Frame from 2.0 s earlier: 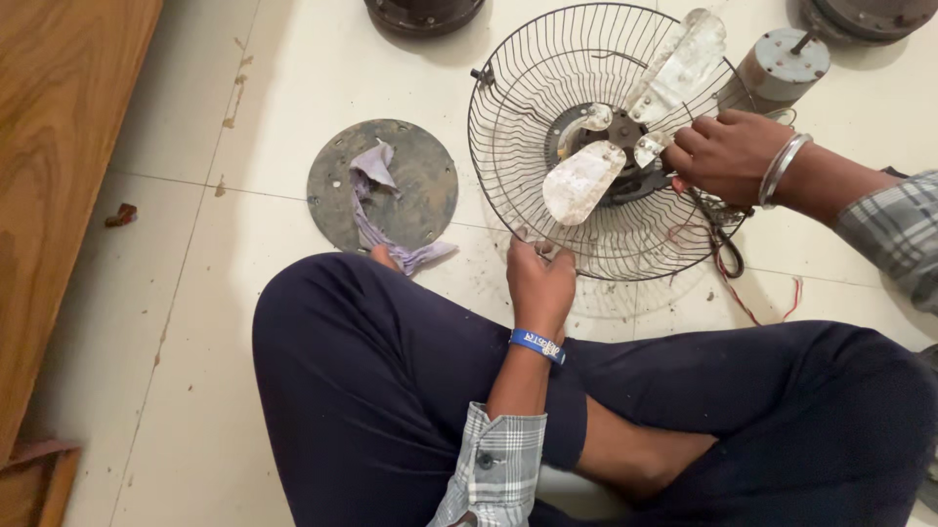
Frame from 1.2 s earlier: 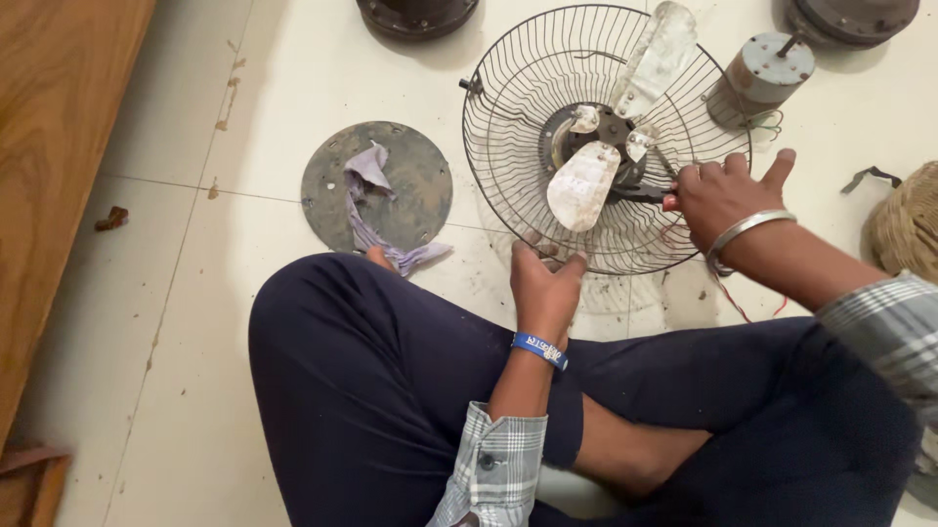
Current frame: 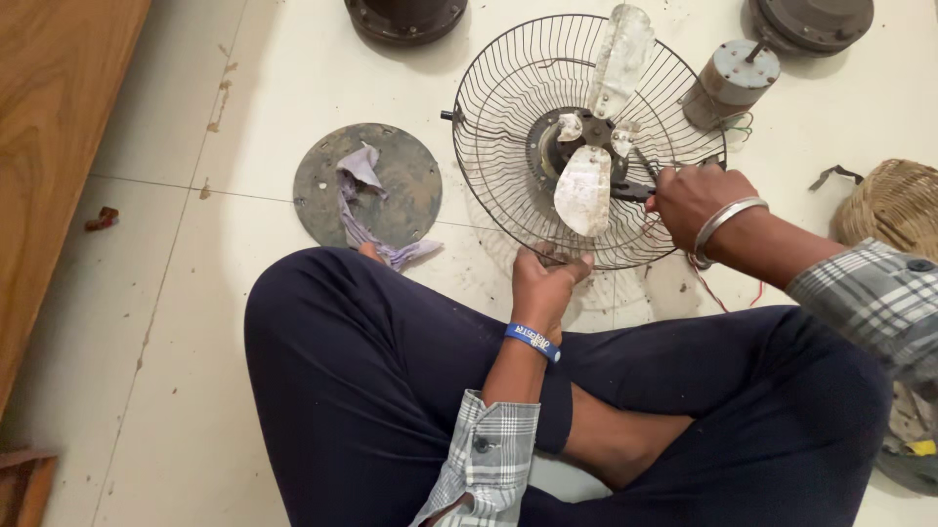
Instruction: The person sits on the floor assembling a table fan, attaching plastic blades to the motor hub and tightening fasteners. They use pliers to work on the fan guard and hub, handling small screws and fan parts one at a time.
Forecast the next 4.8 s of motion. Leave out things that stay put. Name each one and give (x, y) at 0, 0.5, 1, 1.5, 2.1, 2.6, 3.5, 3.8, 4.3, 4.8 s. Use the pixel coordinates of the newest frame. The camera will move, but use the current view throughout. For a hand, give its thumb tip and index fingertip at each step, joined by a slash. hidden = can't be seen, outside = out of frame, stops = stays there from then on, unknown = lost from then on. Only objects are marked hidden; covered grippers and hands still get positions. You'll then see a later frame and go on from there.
red-handled pliers: (643, 195) (648, 180) (641, 158) (641, 179) (636, 196) (647, 172) (746, 225) (708, 247) (732, 246) (732, 246)
left hand: (591, 258)/(569, 245) (576, 260)/(562, 245) (555, 261)/(537, 241) (560, 255)/(545, 239) (567, 249)/(544, 235) (564, 247)/(540, 232) (582, 250)/(567, 231) (575, 234)/(560, 211) (557, 226)/(573, 200) (524, 215)/(573, 183)
right hand: (647, 205)/(682, 196) (652, 186)/(675, 163) (637, 171)/(643, 139) (663, 191)/(668, 165) (645, 207)/(678, 197) (649, 171)/(663, 143) (722, 246)/(747, 249) (683, 263)/(712, 267) (619, 181)/(615, 167) (585, 192)/(584, 181)

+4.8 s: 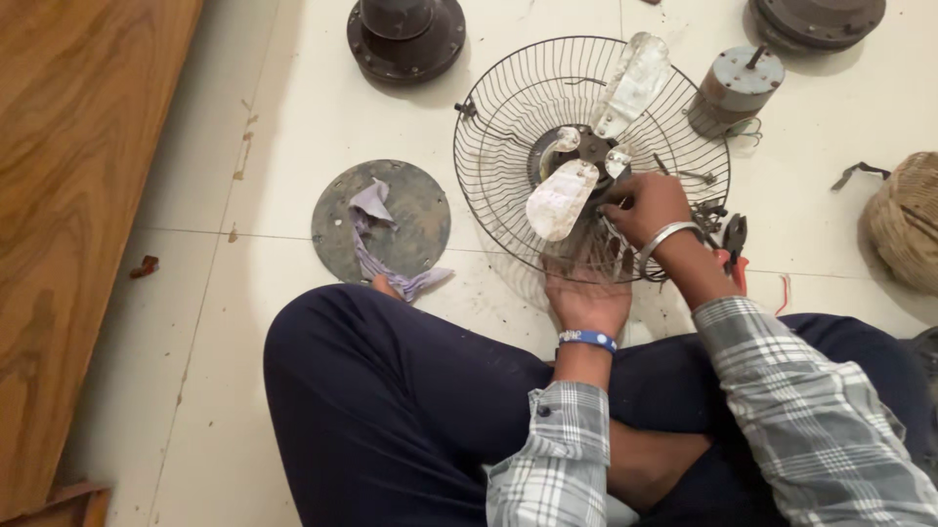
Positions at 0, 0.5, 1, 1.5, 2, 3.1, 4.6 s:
left hand: (536, 234)/(583, 199) (538, 229)/(574, 198) (535, 233)/(569, 202) (541, 232)/(574, 202) (544, 228)/(579, 198) (549, 226)/(589, 197) (553, 225)/(591, 196)

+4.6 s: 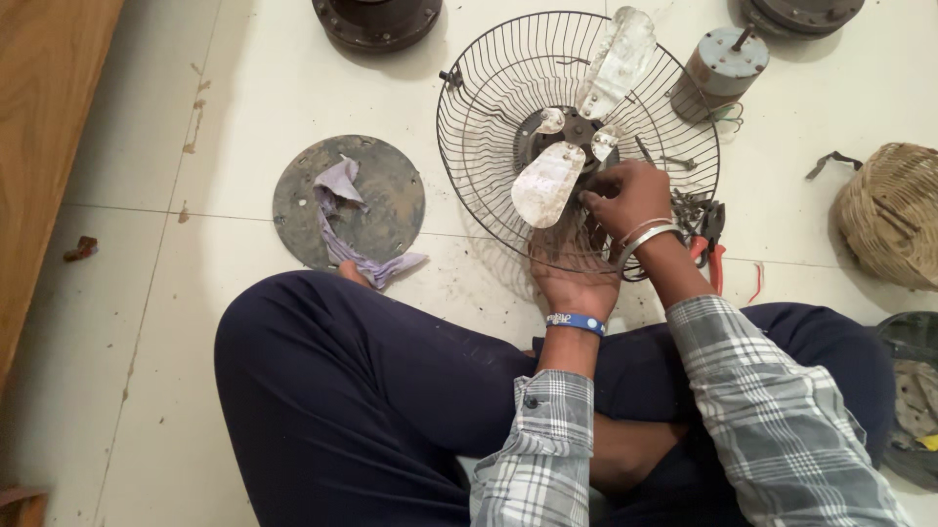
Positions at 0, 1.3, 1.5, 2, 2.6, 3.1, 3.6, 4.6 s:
small metal screw: hidden hidden hidden hidden hidden (600, 183) (669, 201) hidden
left hand: (531, 209)/(571, 180) (608, 190)/(620, 158) (634, 195)/(612, 161) (640, 204)/(616, 165) (626, 203)/(613, 167) (609, 188)/(599, 164) (603, 211)/(604, 201) (650, 284)/(649, 263)
right hand: (575, 193)/(586, 177) (601, 198)/(592, 178) (600, 198)/(591, 180) (601, 200)/(592, 183) (598, 203)/(590, 184) (606, 187)/(600, 176) (677, 203)/(671, 195) (655, 248)/(635, 242)

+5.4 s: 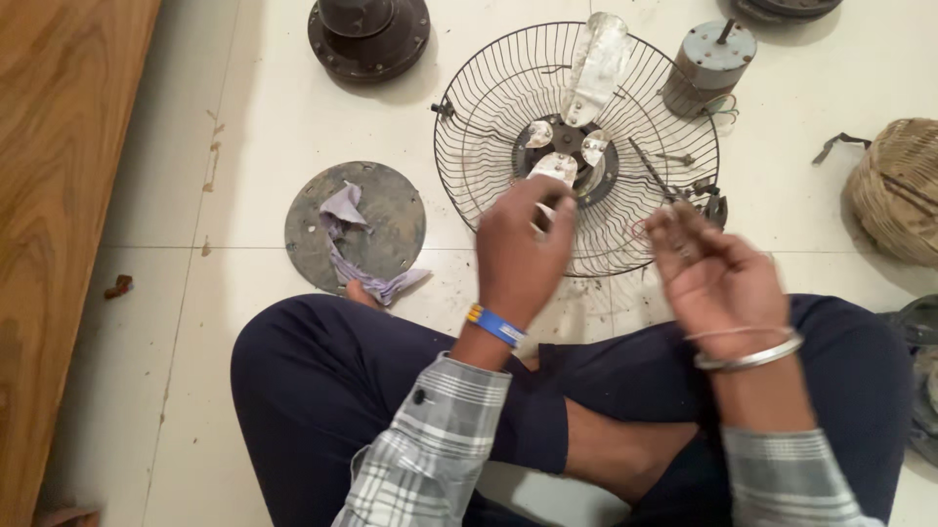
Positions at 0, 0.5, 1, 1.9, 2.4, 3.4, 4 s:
small metal screw: (594, 219) (535, 191) (534, 189) (624, 237) (619, 250) (608, 221) (617, 228)
small metal nut: (684, 252) hidden hidden (633, 241) (633, 235) (634, 223) (623, 227)
left hand: (571, 204)/(569, 198) (528, 187)/(532, 187) (528, 189)/(532, 189) (620, 242)/(622, 222) (615, 256)/(625, 245) (604, 228)/(602, 214) (612, 236)/(611, 219)
right hand: (715, 227)/(685, 210) (767, 182)/(745, 167) (740, 180)/(729, 165) (642, 239)/(620, 213) (622, 253)/(610, 225) (645, 227)/(641, 217) (627, 233)/(630, 218)

